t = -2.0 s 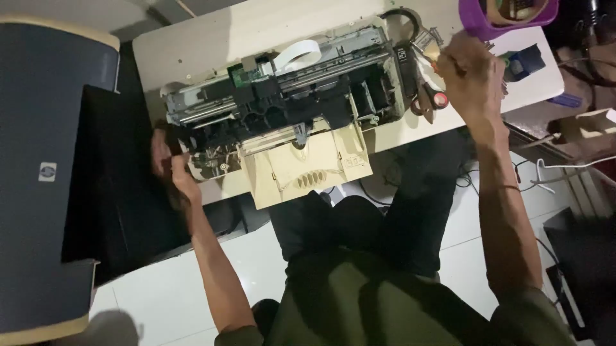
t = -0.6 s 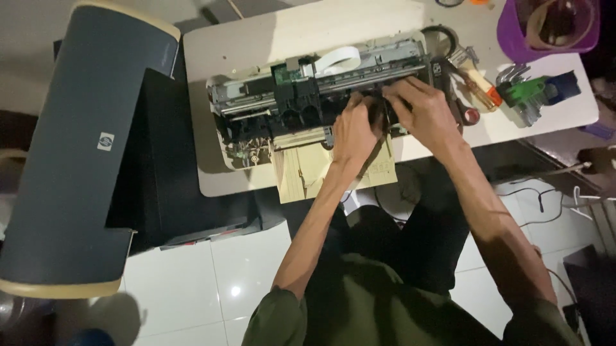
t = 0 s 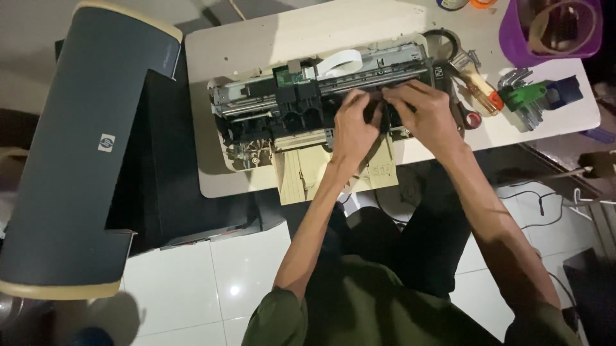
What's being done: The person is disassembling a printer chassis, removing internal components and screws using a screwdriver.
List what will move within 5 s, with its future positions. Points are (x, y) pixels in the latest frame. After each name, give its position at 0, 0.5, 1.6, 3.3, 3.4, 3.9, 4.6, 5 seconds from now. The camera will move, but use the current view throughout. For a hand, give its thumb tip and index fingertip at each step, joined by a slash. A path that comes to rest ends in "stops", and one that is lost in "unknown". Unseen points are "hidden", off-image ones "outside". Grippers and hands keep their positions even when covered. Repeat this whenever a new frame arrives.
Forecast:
left hand: (379, 108)/(381, 102) (380, 103)/(383, 104) (375, 102)/(386, 98) (385, 108)/(391, 104) (384, 109)/(389, 107) (386, 107)/(389, 102) (388, 106)/(385, 112) (392, 109)/(389, 111)
right hand: (390, 96)/(383, 98) (381, 99)/(380, 91) (393, 91)/(399, 86) (419, 100)/(408, 93) (426, 100)/(407, 96) (418, 100)/(421, 107) (399, 86)/(412, 110) (401, 86)/(413, 97)

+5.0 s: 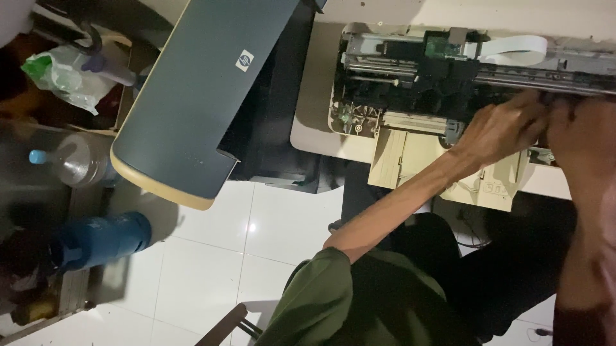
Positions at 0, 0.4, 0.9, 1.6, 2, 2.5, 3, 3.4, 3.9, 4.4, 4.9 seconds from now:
small metal hex key: hidden hidden hidden hidden hidden (542, 102) (546, 108) (544, 104) (545, 104) (547, 103) (554, 106)
right hand: (565, 97)/(571, 114) (561, 100)/(567, 126) (565, 102)/(567, 126) (560, 103)/(564, 118) (559, 111)/(563, 124) (549, 126)/(540, 114) (547, 109)/(552, 135) (546, 105)/(557, 143) (571, 129)/(569, 121) (552, 103)/(552, 139) (562, 104)/(554, 126)

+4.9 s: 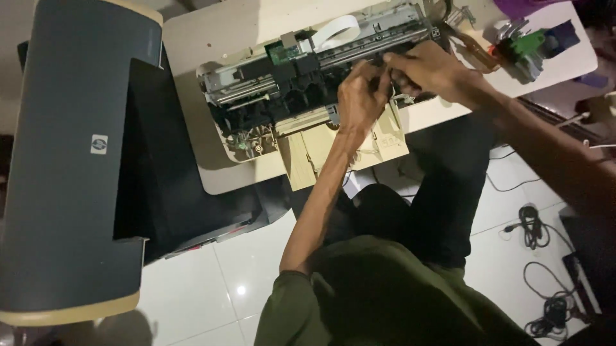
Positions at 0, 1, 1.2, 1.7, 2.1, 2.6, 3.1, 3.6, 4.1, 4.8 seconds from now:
right hand: (388, 59)/(393, 77) (390, 54)/(412, 79) (384, 55)/(411, 79) (389, 48)/(406, 72) (396, 76)/(395, 63) (421, 73)/(386, 60) (379, 66)/(396, 88) (396, 65)/(410, 49) (374, 73)/(390, 74) (376, 68)/(377, 74)

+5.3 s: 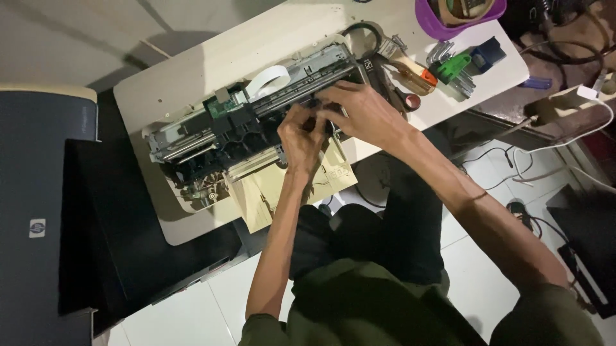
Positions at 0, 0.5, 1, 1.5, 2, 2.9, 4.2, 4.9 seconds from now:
small metal hex key: (319, 106) (316, 94) (310, 98) (317, 101) (318, 92) (389, 96) (433, 95) (403, 83)
small screw: hidden hidden hidden hidden hidden hidden (395, 41) (308, 33)
left hand: (320, 110)/(320, 112) (317, 110)/(315, 119) (317, 110)/(315, 116) (320, 109)/(322, 110) (317, 108)/(320, 104) (319, 115)/(323, 108) (394, 41)/(395, 49) (314, 36)/(317, 31)
right hand: (322, 109)/(318, 104) (314, 96)/(329, 91) (333, 99)/(312, 102) (326, 98)/(322, 99) (314, 92)/(336, 93) (383, 93)/(385, 98) (422, 102)/(420, 107) (409, 86)/(408, 91)

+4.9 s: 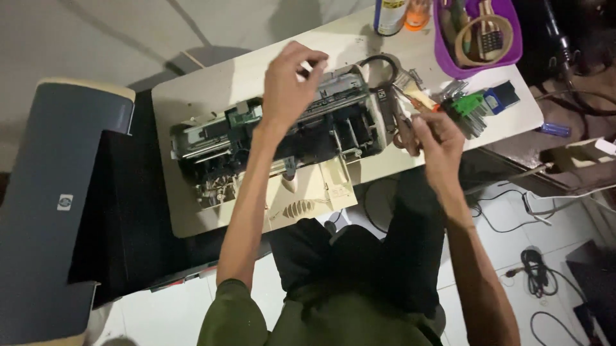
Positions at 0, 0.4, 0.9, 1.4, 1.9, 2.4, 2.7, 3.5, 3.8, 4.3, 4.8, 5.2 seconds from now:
small metal hex key: (408, 116) (383, 81) (353, 70) (355, 69) (376, 72) (386, 80) (383, 80) (343, 78) (330, 81) (326, 72) (320, 78) (316, 77)
small screw: (322, 62) (317, 74) hidden hidden hidden hidden hidden hidden hidden hidden hidden hidden
left hand: (327, 65)/(331, 61) (314, 75)/(320, 76) (332, 84)/(345, 85) (329, 88)/(352, 85) (314, 81)/(323, 75) (318, 78)/(323, 75) (312, 79)/(325, 77) (314, 107)/(309, 87) (304, 97)/(312, 79) (314, 101)/(323, 74) (322, 90)/(322, 73) (304, 69)/(307, 80)
right hand: (413, 120)/(412, 124) (378, 66)/(379, 63) (359, 68)/(361, 64) (362, 71)/(366, 72) (375, 70)/(375, 68) (370, 79)/(374, 75) (369, 75)/(368, 73) (336, 78)/(337, 78) (328, 83)/(331, 81) (325, 84)/(322, 83) (315, 85)/(328, 87) (309, 82)/(330, 107)

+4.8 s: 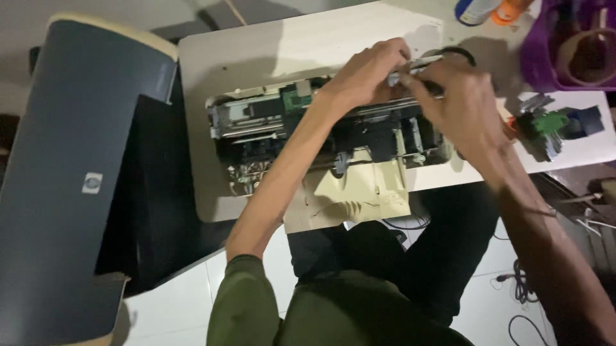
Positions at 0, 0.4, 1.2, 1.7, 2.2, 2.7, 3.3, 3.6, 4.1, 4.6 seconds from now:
small metal hex key: (412, 69) (406, 67) (409, 72) (409, 66) (401, 63) (410, 68) (402, 65) (406, 65) (405, 68) (399, 64)
left hand: (402, 81)/(408, 62) (400, 56)/(393, 68) (397, 92)/(402, 92) (403, 96)/(410, 75) (394, 91)/(408, 68) (410, 84)/(412, 69) (405, 99)/(410, 96) (403, 97)/(407, 90) (404, 94)/(413, 77) (402, 95)/(408, 71)
right hand: (406, 77)/(418, 82) (396, 71)/(413, 105) (438, 93)/(412, 77) (413, 76)/(436, 106) (418, 80)/(411, 73) (398, 74)/(432, 107) (427, 94)/(401, 67) (408, 75)/(441, 93) (392, 67)/(433, 94) (426, 97)/(407, 74)

